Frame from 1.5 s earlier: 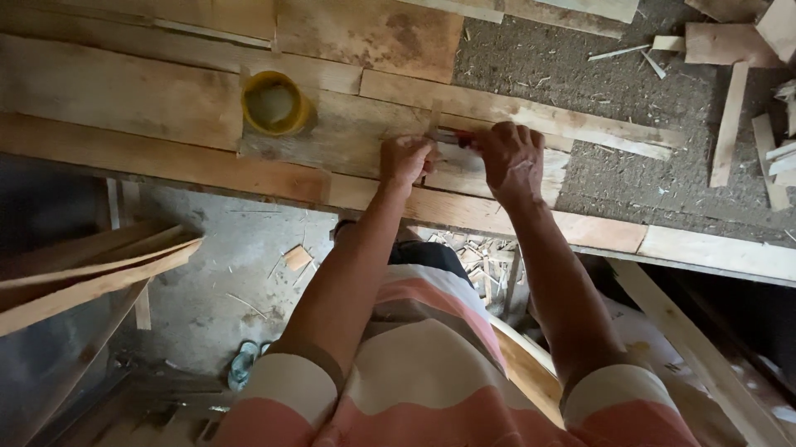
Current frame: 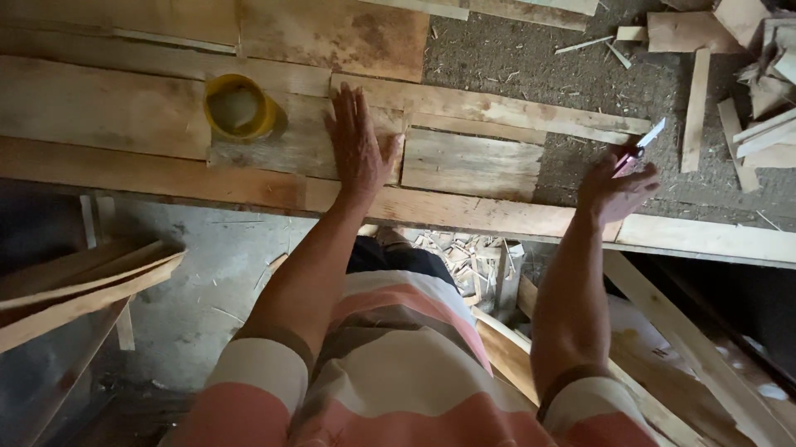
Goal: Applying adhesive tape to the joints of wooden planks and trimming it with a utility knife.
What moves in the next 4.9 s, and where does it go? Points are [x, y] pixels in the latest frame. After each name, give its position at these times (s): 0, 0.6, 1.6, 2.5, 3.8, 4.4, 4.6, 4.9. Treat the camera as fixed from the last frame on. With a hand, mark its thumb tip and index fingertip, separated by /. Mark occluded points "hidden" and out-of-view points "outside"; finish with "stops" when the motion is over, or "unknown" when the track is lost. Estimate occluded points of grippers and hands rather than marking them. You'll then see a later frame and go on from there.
piece of brown tape: [403, 155] [403, 155] [380, 164] [361, 153] [418, 100] [414, 99] [416, 98] [420, 96]
left hand: [403, 134]/[355, 87] [404, 135]/[355, 87] [375, 201]/[370, 181] [350, 179]/[356, 144] [371, 160]/[353, 112] [374, 158]/[352, 110] [378, 161]/[354, 110] [381, 161]/[353, 109]
right hand: [616, 158]/[649, 167] [531, 168]/[543, 164] [381, 187]/[379, 179] [366, 161]/[360, 165] [424, 131]/[431, 102] [422, 133]/[426, 101] [423, 130]/[426, 100] [430, 131]/[432, 99]

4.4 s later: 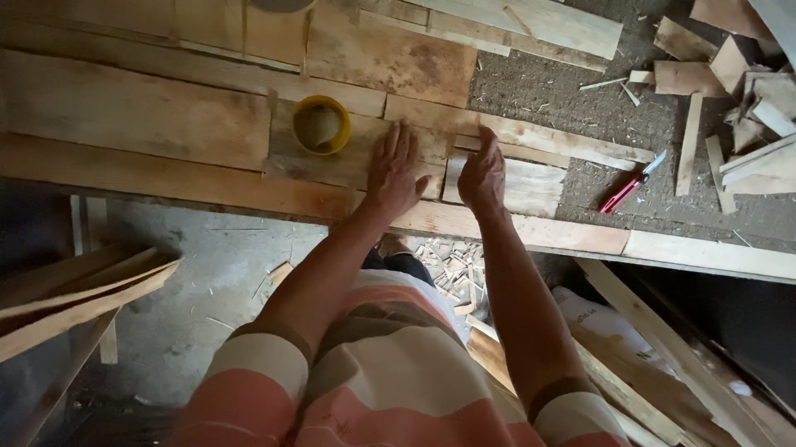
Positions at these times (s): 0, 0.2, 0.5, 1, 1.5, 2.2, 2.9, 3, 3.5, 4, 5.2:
piece of brown tape: [470, 125] [471, 124] [473, 123] [478, 115] [390, 104] [381, 109] [378, 105] stops
left hand: [430, 177]/[412, 132] [434, 181]/[414, 132] [437, 181]/[414, 131] [440, 179]/[419, 123] [441, 176]/[415, 122] [439, 174]/[411, 120] [437, 174]/[408, 118] [437, 174]/[408, 118] [437, 176]/[413, 118] [433, 177]/[411, 116] [436, 178]/[418, 127]
right hand: [476, 157]/[483, 128] [477, 154]/[483, 127] [483, 155]/[486, 126] [481, 134]/[487, 107] [395, 96]/[392, 92] [400, 114]/[384, 95] [391, 99]/[384, 90] [393, 99]/[385, 92] [386, 96]/[373, 89] [383, 98]/[375, 95] [397, 92]/[386, 74]

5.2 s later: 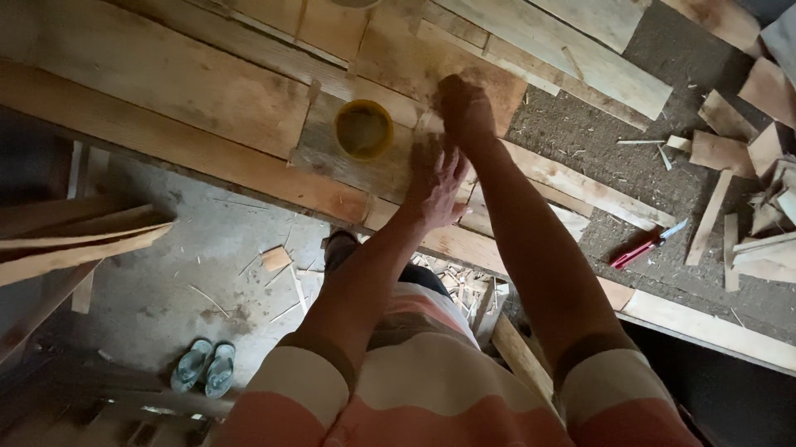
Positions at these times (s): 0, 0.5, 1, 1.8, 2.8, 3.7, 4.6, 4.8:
yellow cup with sponge: [364, 130] [364, 130] [364, 130] [364, 130] [458, 115] [462, 120] [480, 126] [480, 126]
left hand: [469, 211]/[463, 157] [470, 211]/[463, 150] [470, 211]/[465, 150] [471, 207]/[463, 159] [470, 212]/[465, 168] [470, 212]/[467, 160] [466, 219]/[466, 167] [462, 207]/[484, 176]
right hand: [448, 116]/[442, 96] [435, 97]/[450, 86] [431, 101]/[450, 88] [376, 141]/[401, 73] [428, 130]/[485, 85] [436, 141]/[491, 87] [514, 250]/[552, 232] [492, 240]/[524, 213]

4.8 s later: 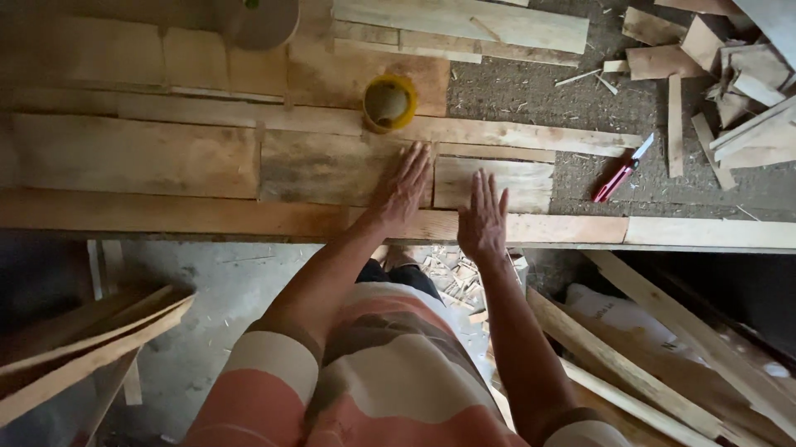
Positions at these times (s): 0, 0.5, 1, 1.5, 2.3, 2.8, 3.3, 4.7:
left hand: [421, 189]/[428, 153] [436, 183]/[438, 139] [435, 194]/[441, 150] [429, 209]/[436, 166] [369, 291]/[338, 247] [334, 288]/[324, 276] [405, 270]/[394, 258] [511, 236]/[507, 214]
right hand: [461, 210]/[479, 174] [462, 152]/[485, 117] [464, 150]/[486, 117] [464, 147]/[486, 117] [457, 152]/[489, 119] [468, 156]/[503, 131] [556, 263]/[574, 250] [607, 132]/[605, 123]

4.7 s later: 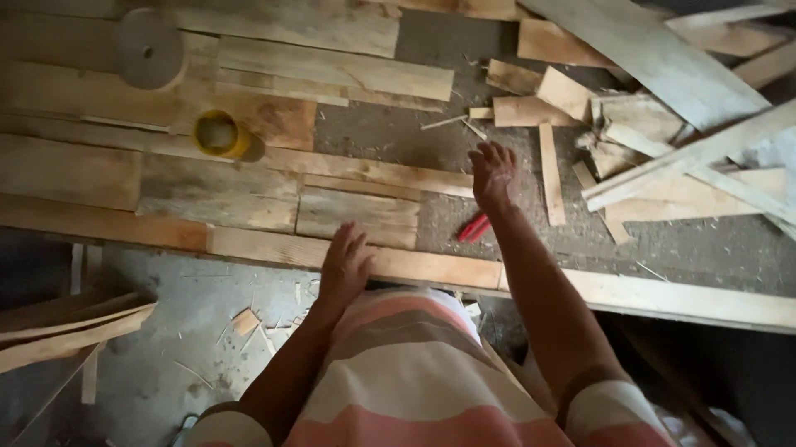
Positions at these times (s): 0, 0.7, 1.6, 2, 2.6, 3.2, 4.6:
long wide pale plank: [659, 65] [659, 65] [659, 65] [659, 65] [659, 65] [659, 65] [653, 81]
long narrow wood strip: [709, 149] [709, 149] [709, 149] [726, 139] [765, 151] [783, 156] [647, 217]
slim pale wood strip: [709, 176] [709, 176] [709, 176] [744, 176] [730, 204] [744, 192] [679, 177]
short narrow wood slat: [551, 174] [551, 174] [551, 174] [551, 174] [551, 174] [585, 178] [595, 171]
reddish rectangular wood scrap: [532, 112] [532, 112] [532, 112] [532, 112] [536, 118] [573, 124] [587, 127]
left hand: [369, 255]/[362, 234] [351, 246]/[341, 223] [515, 164]/[500, 141] [512, 145]/[497, 120] [515, 139]/[508, 100] [586, 156]/[561, 118] [531, 150]/[489, 131]
right hand: [476, 159]/[474, 149] [477, 143]/[476, 141] [686, 179]/[728, 174] [668, 152]/[747, 140] [685, 175]/[746, 167] [723, 169]/outside [684, 94]/[695, 69]

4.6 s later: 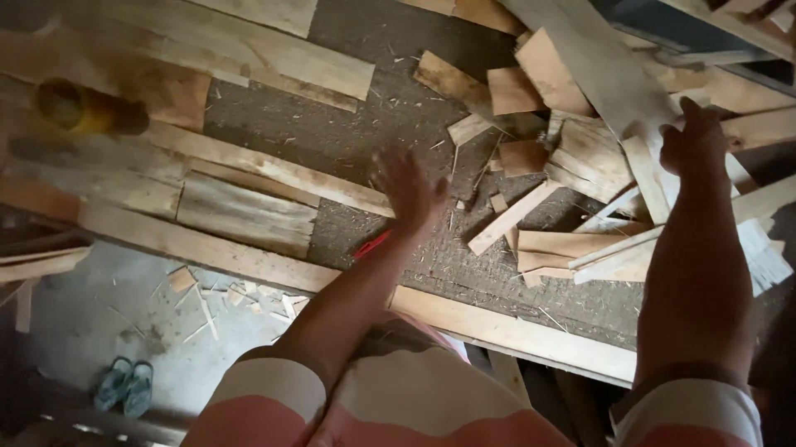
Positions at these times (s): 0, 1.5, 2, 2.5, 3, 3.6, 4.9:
long wide pale plank: [634, 106] [608, 98] [577, 78] [538, 52] [429, 168] [433, 180] [428, 180]
left hand: [448, 177]/[405, 147] [510, 225]/[494, 174] [423, 208]/[421, 183] [240, 186]/[223, 159] [220, 174]/[205, 145] [216, 172]/[208, 145] [228, 177]/[212, 147]
right hand: [662, 131]/[685, 101] [711, 104]/[707, 131] unknown

